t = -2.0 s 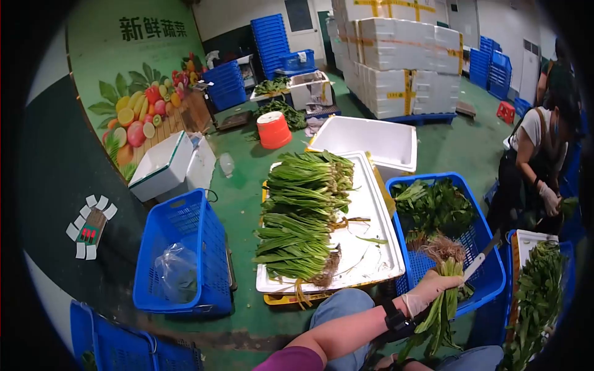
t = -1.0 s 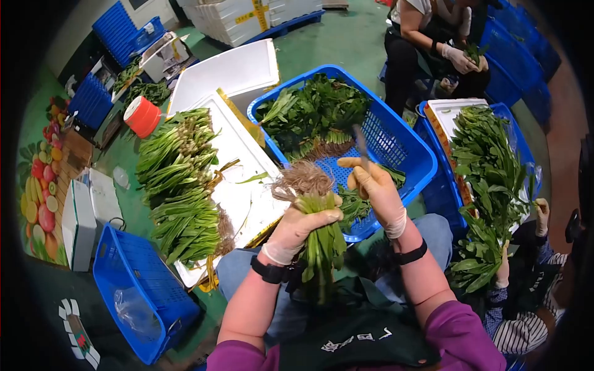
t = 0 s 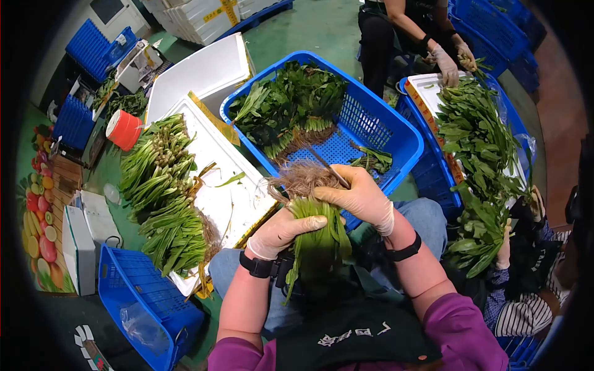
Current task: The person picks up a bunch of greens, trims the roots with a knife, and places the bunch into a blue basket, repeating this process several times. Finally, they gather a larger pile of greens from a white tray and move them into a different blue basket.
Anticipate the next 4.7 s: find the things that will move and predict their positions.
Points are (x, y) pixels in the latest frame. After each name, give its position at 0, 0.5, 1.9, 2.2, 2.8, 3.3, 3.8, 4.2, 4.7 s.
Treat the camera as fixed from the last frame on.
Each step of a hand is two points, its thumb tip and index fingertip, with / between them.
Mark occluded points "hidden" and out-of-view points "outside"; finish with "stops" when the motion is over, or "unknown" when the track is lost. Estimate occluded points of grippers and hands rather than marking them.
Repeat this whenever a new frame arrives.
small knife with white handle: (327, 167) (332, 164) (304, 226) (297, 239) (331, 219) (305, 242) (314, 247) (302, 235) (289, 224)
bunch of long leafy greens: (314, 223) (317, 223) (303, 240) (292, 255) (303, 244) (299, 254) (280, 265) (265, 282) (255, 279)
left hand: (326, 222)/(337, 207) (326, 222)/(335, 206) (318, 226)/(316, 220) (308, 241)/(305, 229) (313, 235)/(306, 224) (314, 244)/(306, 233) (313, 253)/(306, 250) (301, 268)/(290, 255) (284, 269)/(276, 249)
right hand: (321, 188)/(318, 188) (321, 180)/(315, 175) (317, 228)/(314, 209) (309, 245)/(302, 218) (331, 225)/(331, 198) (314, 244)/(312, 228) (320, 246)/(311, 235) (322, 231)/(312, 224) (311, 252)/(294, 228)

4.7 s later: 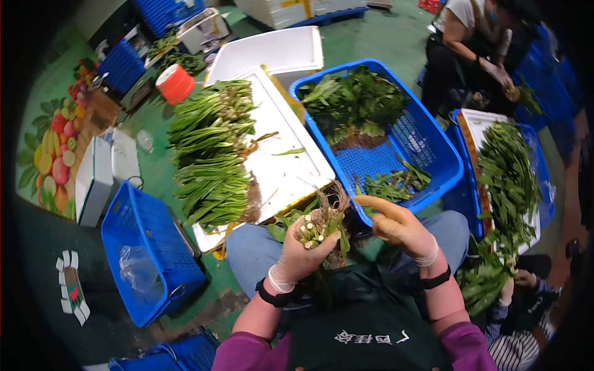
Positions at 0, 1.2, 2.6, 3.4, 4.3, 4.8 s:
small knife with white handle: (358, 193) (383, 208) (387, 182) (359, 193) (355, 205) (368, 182)
bunch of long leafy greens: (314, 236) (320, 243) (138, 106) (184, 135) (184, 135) hidden
bunch of long leafy greens: (219, 199) (219, 199) (219, 199) (219, 199) (207, 184) (194, 157)
left hand: (338, 235)/(336, 215) (340, 248)/(339, 232) (180, 93)/(178, 79) (209, 162)/(209, 147) (239, 197)/(240, 177) (175, 149)/(210, 118)
right hand: (374, 220)/(359, 200) (389, 218)/(380, 198) (383, 194)/(375, 196) (358, 207)/(350, 209) (356, 220)/(348, 222) (364, 198)/(351, 198)

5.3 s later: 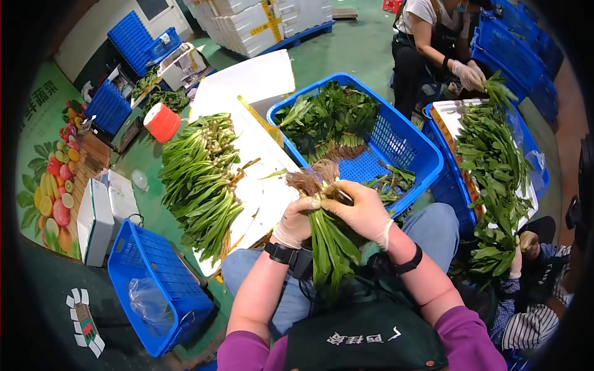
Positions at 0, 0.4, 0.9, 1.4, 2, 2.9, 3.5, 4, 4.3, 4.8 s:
small knife with white handle: (336, 190) (339, 191) (333, 192) (369, 166) (354, 192) (334, 226) (332, 223) (335, 217) (325, 217) (323, 202)
bunch of long leafy greens: (325, 223) (334, 228) (334, 232) (333, 223) (357, 236) (324, 236) (322, 243) (300, 253) (304, 252) (311, 243)
left hand: (312, 202)/(334, 185) (325, 204)/(341, 192) (347, 216)/(349, 199) (327, 225)/(353, 202) (330, 225)/(361, 214) (338, 226)/(337, 215) (335, 234)/(336, 224) (313, 242)/(313, 231) (320, 239)/(317, 221) (330, 237)/(326, 214)
right hand: (327, 201)/(332, 189) (331, 205)/(333, 197) (328, 201)/(333, 189) (355, 178)/(352, 171) (338, 199)/(335, 195) (342, 230)/(340, 208) (341, 225)/(335, 210) (342, 227)/(334, 210) (311, 235)/(313, 217) (313, 221)/(313, 211)

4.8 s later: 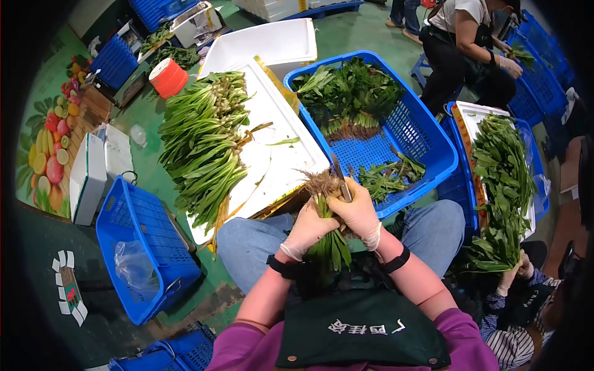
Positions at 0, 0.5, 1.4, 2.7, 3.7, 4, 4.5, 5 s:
small knife with white handle: (342, 180) (306, 205) (308, 199) (321, 212) (325, 204) (327, 187) (335, 209) (353, 192)
bunch of long leafy greens: (327, 224) (327, 235) (331, 240) (327, 236) (326, 241) (325, 238) (319, 224) (320, 224)
left hand: (342, 218)/(340, 194) (338, 215)/(335, 196) (341, 222)/(337, 203) (338, 225)/(338, 211) (334, 236)/(341, 217) (335, 232)/(341, 215) (331, 226)/(334, 210) (327, 230)/(332, 215)
right hand: (327, 199)/(328, 188) (321, 213)/(322, 202) (323, 209)/(325, 198) (334, 216)/(330, 199) (318, 208)/(321, 203) (321, 197)/(322, 195) (330, 214)/(322, 197) (351, 200)/(344, 181)

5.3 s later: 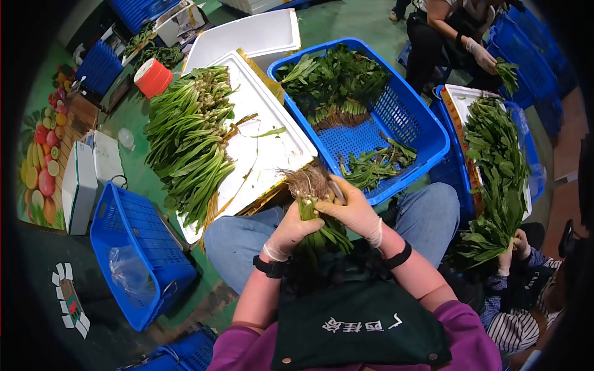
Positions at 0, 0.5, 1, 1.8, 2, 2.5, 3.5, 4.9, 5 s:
small knife with white handle: (332, 185) (335, 170) (342, 176) (332, 201) (347, 173) (325, 189) (317, 199) (322, 168) (324, 172)
bunch of long leafy greens: (316, 215) (320, 216) (311, 213) (306, 227) (294, 227) (304, 221) (301, 214) (321, 218) (322, 216)
left hand: (322, 221)/(327, 197) (328, 220)/(331, 197) (319, 209)/(320, 194) (311, 225)/(316, 209) (297, 225)/(303, 205) (314, 224)/(315, 195) (316, 216)/(310, 197) (334, 235)/(336, 207) (334, 233)/(335, 207)
right hand: (320, 202)/(323, 177) (325, 188)/(326, 177) (347, 181)/(335, 170) (335, 204)/(323, 196) (346, 191)/(340, 167) (315, 202)/(313, 199) (327, 205)/(315, 186) (319, 188)/(312, 192) (320, 190)/(313, 190)

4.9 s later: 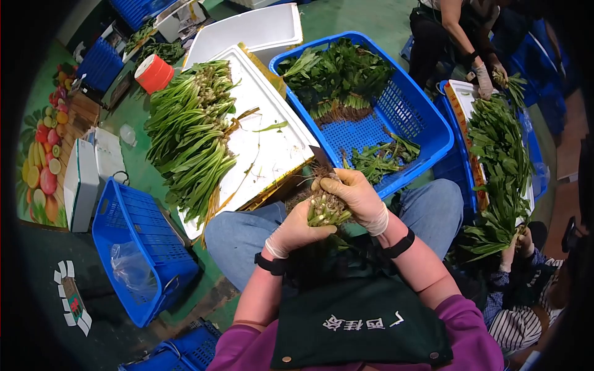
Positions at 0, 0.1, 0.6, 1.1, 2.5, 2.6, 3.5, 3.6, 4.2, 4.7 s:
small knife with white handle: (324, 163) (327, 167) (329, 190) (332, 195) (334, 190) (316, 197) (337, 187) (328, 195) (329, 192) (336, 177)
bunch of long leafy greens: (323, 213) (324, 211) (319, 209) (320, 219) (317, 207) (313, 206) (312, 209) (310, 212) (321, 223) (316, 216)
left hand: (337, 231)/(338, 202) (336, 229)/(338, 202) (333, 215)/(332, 194) (334, 216)/(333, 202) (331, 208)/(325, 191) (333, 208)/(327, 197) (325, 216)/(324, 196) (323, 216)/(323, 194) (335, 233)/(338, 205) (330, 220)/(328, 195)
right hand: (321, 184)/(314, 187) (322, 186)/(315, 185) (316, 208)/(323, 186) (327, 203)/(325, 188) (336, 195)/(332, 171) (327, 199)/(321, 178) (341, 189)/(329, 174) (331, 199)/(318, 183) (325, 202)/(322, 191) (335, 183)/(329, 169)

